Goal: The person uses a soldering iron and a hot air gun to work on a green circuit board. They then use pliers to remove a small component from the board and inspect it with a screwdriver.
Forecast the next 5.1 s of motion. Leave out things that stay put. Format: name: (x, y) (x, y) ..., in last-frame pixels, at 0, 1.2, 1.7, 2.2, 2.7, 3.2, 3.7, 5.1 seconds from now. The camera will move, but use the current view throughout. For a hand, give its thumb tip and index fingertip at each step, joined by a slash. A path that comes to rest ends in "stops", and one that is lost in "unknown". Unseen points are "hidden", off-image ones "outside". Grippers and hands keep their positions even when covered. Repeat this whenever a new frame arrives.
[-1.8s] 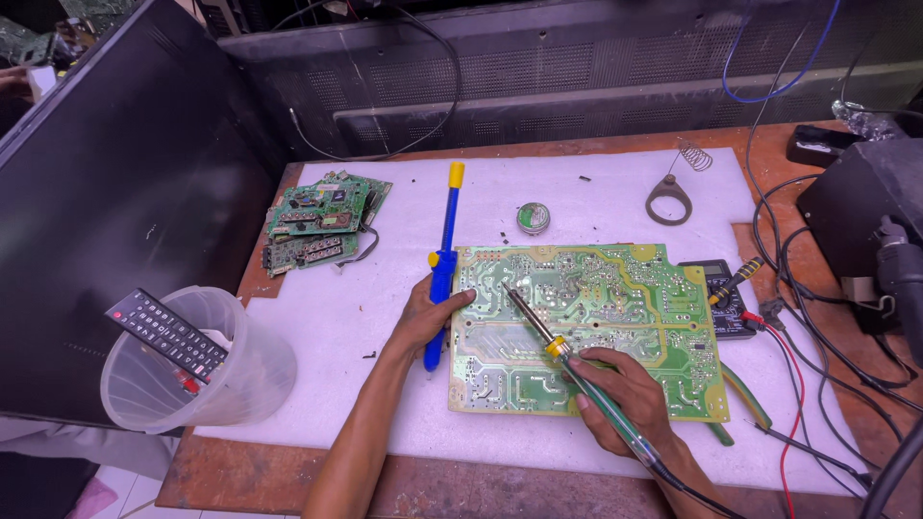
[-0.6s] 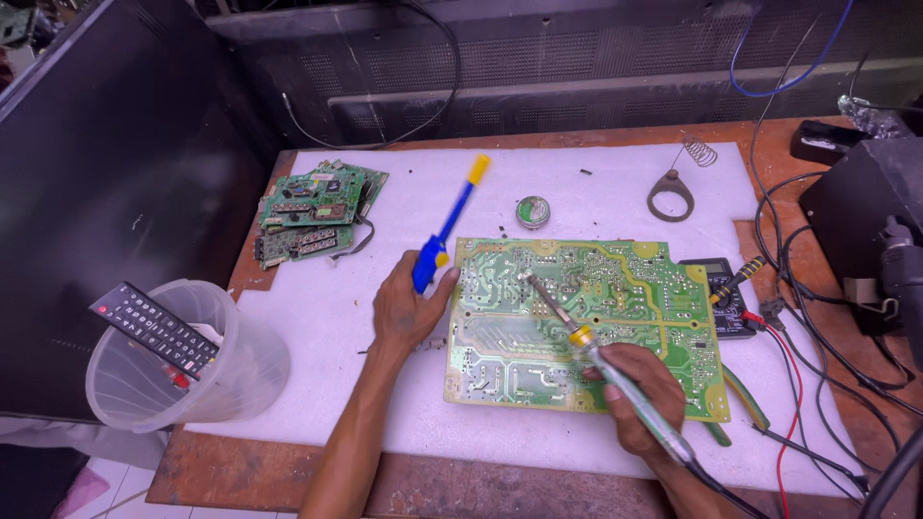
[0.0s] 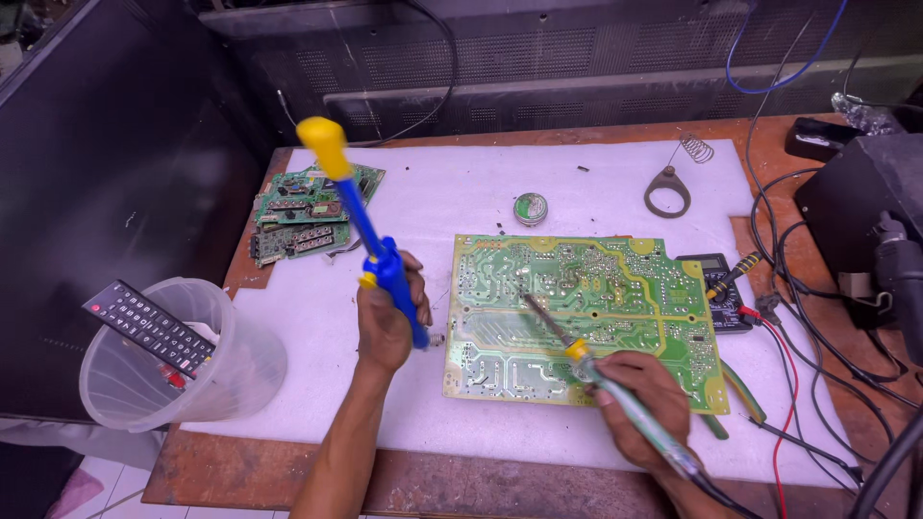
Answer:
blue and yellow desoldering pump: (382, 262) (424, 220) (429, 218) (429, 220) (435, 223) (473, 257) (533, 377) (421, 265)
soldering iron with green handle: (583, 360) (557, 373) (562, 367) (560, 368) (560, 369) (576, 368) (684, 338) (599, 349)
left hand: (373, 299)/(417, 272) (414, 241)/(437, 190) (421, 245)/(443, 191) (419, 245)/(442, 190) (428, 250)/(448, 194) (477, 282)/(488, 236) (540, 431)/(512, 371) (414, 311)/(443, 283)
right hand: (600, 390)/(600, 370) (571, 400)/(559, 382) (573, 395)/(569, 372) (572, 394)/(567, 373) (573, 393)/(566, 371) (593, 394)/(590, 372) (725, 392)/(718, 351) (620, 379)/(618, 346)

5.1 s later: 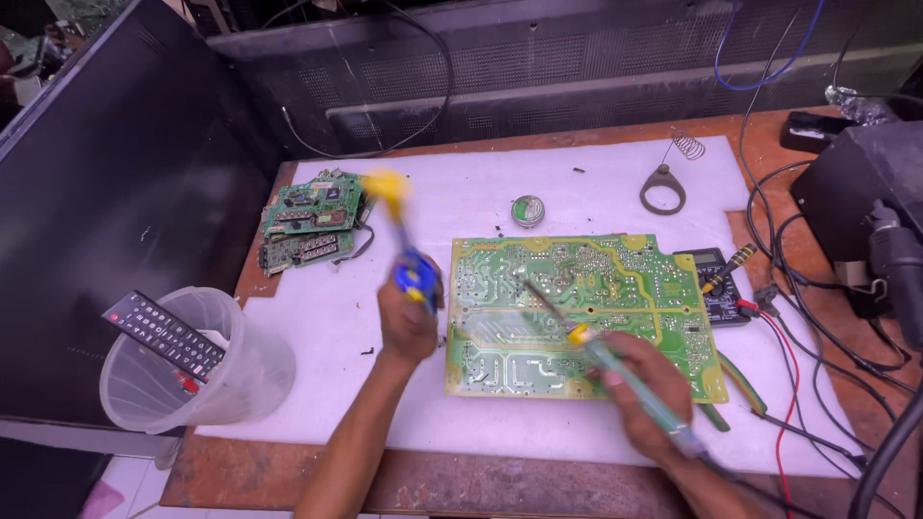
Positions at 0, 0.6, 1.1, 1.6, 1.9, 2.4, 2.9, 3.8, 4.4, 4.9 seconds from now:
blue and yellow desoldering pump: (411, 268) (404, 228) (412, 229) (410, 235) (404, 236) (406, 237) (455, 268) (453, 279) (412, 338) (412, 338)
soldering iron with green handle: (588, 343) (543, 364) (539, 365) (538, 368) (539, 367) (537, 368) (567, 362) (757, 189) (732, 175) (724, 208)
large green circuit board: (580, 316) (580, 316) (580, 316) (580, 316) (580, 316) (580, 316) (580, 316) (580, 316) (584, 317) (600, 291)
left hand: (404, 311)/(434, 286) (400, 253)/(435, 231) (405, 259)/(440, 234) (411, 263)/(443, 237) (403, 263)/(436, 238) (406, 272)/(443, 242) (460, 308)/(486, 279) (448, 314)/(422, 255) (470, 358)/(472, 341) (493, 286)/(487, 268)
right hand: (609, 371)/(607, 340) (555, 389)/(552, 362) (552, 391)/(546, 368) (552, 397)/(544, 373) (551, 394)/(544, 369) (551, 395)/(543, 371) (585, 390)/(580, 364) (762, 189)/(772, 185) (742, 170)/(728, 176) (684, 317)/(660, 255)

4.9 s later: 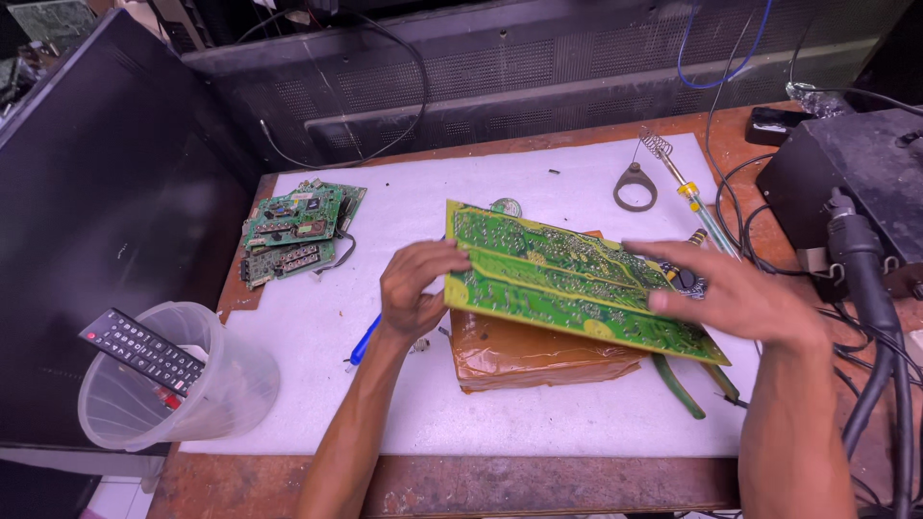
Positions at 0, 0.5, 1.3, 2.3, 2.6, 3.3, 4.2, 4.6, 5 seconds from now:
large green circuit board: (574, 283) (560, 252) (665, 170) (524, 305) (522, 305) stops
small black transformer component: hidden (473, 299) (480, 314) (430, 295) (438, 304) (495, 315) (486, 251) (483, 235) (508, 264)
green and yellow pliers: (692, 375) (692, 375) (692, 375) (692, 375) (692, 375) (692, 375) (692, 375) (692, 375) (662, 334)
left hand: (469, 280)/(462, 263) (480, 277)/(415, 215) (488, 327)/(486, 302) (441, 304)/(434, 276) (450, 316)/(441, 287) (502, 327)/(492, 295) (497, 267)/(491, 230) (482, 236)/(485, 237) (518, 270)/(517, 265)
right hand: (651, 303)/(628, 245) (652, 306)/(634, 277) (673, 267)/(681, 248) (553, 377)/(542, 340) (534, 377)/(533, 328) (507, 320)/(500, 297) (495, 267)/(489, 238) (615, 254)/(625, 221) (652, 380)/(683, 331)

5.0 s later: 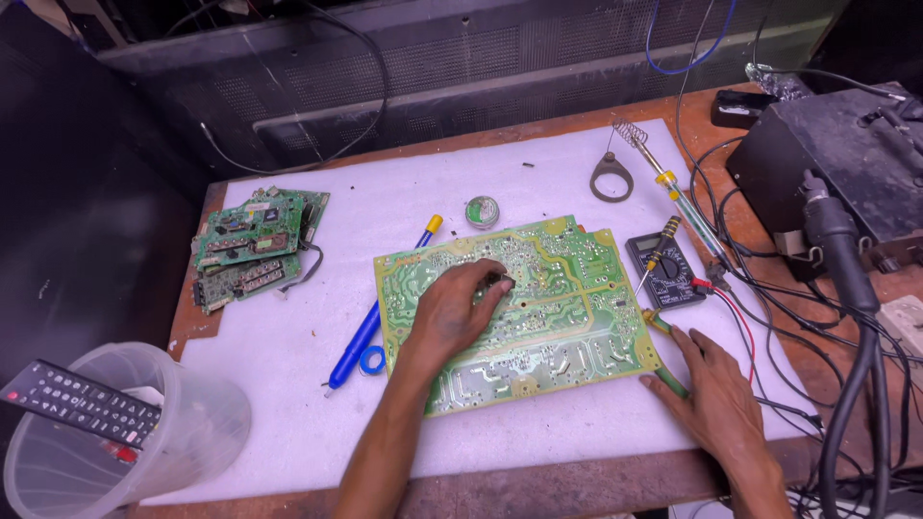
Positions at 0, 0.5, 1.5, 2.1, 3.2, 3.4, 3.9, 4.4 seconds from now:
small black transformer component: (498, 280) (496, 290) (492, 284) (493, 282) (454, 272) (461, 278) (452, 266) (455, 266)
green and yellow pliers: (658, 337) (713, 335) (557, 295) (567, 296) (588, 319) (532, 309) (546, 302) (551, 312)
left hand: (508, 284)/(505, 278) (501, 300)/(496, 284) (496, 295)/(464, 234) (498, 292)/(487, 261) (427, 262)/(468, 269) (434, 265)/(473, 281) (424, 252)/(464, 262) (427, 253)/(468, 262)
right hand: (648, 382)/(674, 329) (721, 385)/(738, 339) (571, 346)/(574, 323) (589, 339)/(588, 326) (582, 370)/(589, 343) (543, 361)/(551, 336) (556, 352)/(559, 334) (545, 358)/(556, 337)

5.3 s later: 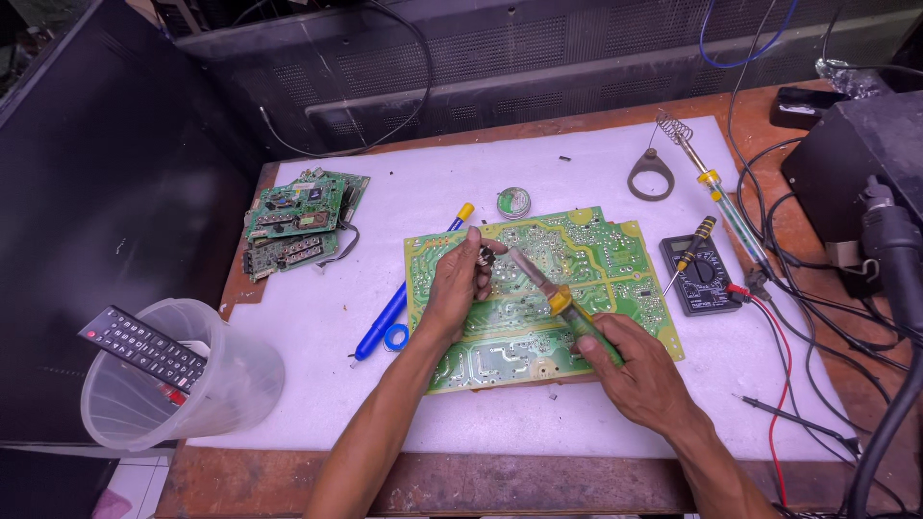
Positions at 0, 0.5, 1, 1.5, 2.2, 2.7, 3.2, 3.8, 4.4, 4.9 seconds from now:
small black transformer component: (485, 257) (481, 263) (477, 277) (467, 272) (472, 267) (476, 275) (478, 272) (476, 268) (489, 274) (488, 280)
green and yellow pliers: (564, 304) (555, 310) (550, 319) (549, 326) (555, 326) (548, 312) (541, 320) (553, 321) stops
left hand: (474, 232)/(505, 252) (481, 256)/(489, 268) (463, 244)/(480, 262) (495, 262)/(485, 281) (452, 231)/(480, 255) (468, 243)/(487, 274) (470, 241)/(489, 275) (456, 239)/(484, 260) (474, 252)/(488, 272) (489, 252)/(478, 277)
right hand: (585, 340)/(578, 346) (572, 355)/(575, 345) (565, 368)/(566, 349) (564, 368)/(575, 374) (571, 365)/(596, 381) (558, 354)/(579, 355) (550, 362)/(569, 363) (561, 367)/(567, 358) (562, 362)/(577, 353) (563, 363)/(582, 358)

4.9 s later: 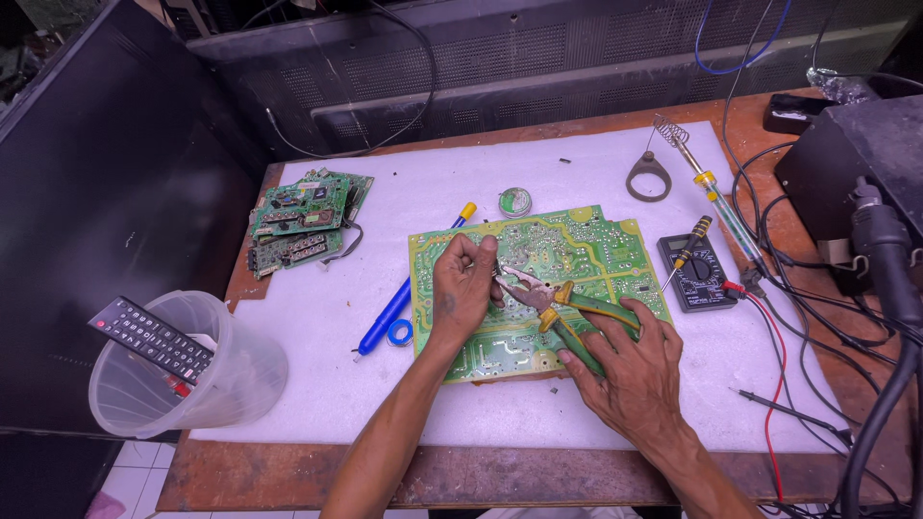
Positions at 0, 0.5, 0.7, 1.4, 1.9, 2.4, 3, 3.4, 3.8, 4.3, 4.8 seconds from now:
green and yellow pliers: (560, 308) (561, 319) (580, 308) (560, 308) (559, 313) (562, 314) (621, 321) (551, 307) (560, 304) (558, 310) (574, 308)
left hand: (493, 241)/(482, 266) (489, 252)/(488, 287) (485, 245)/(488, 284) (478, 240)/(499, 264) (482, 243)/(497, 269) (480, 258)/(498, 262) (485, 275)/(487, 264) (474, 256)/(479, 266) (469, 255)/(486, 264) (485, 262)/(491, 262) (496, 273)/(502, 268)
right hand: (564, 349)/(583, 345) (569, 357)/(596, 359) (587, 343)/(610, 353) (570, 353)/(572, 337) (568, 359)/(572, 342) (565, 353)/(590, 363) (604, 358)/(607, 343) (556, 353)/(580, 361) (568, 346)/(586, 353) (571, 357)/(568, 339) (587, 352)/(591, 349)

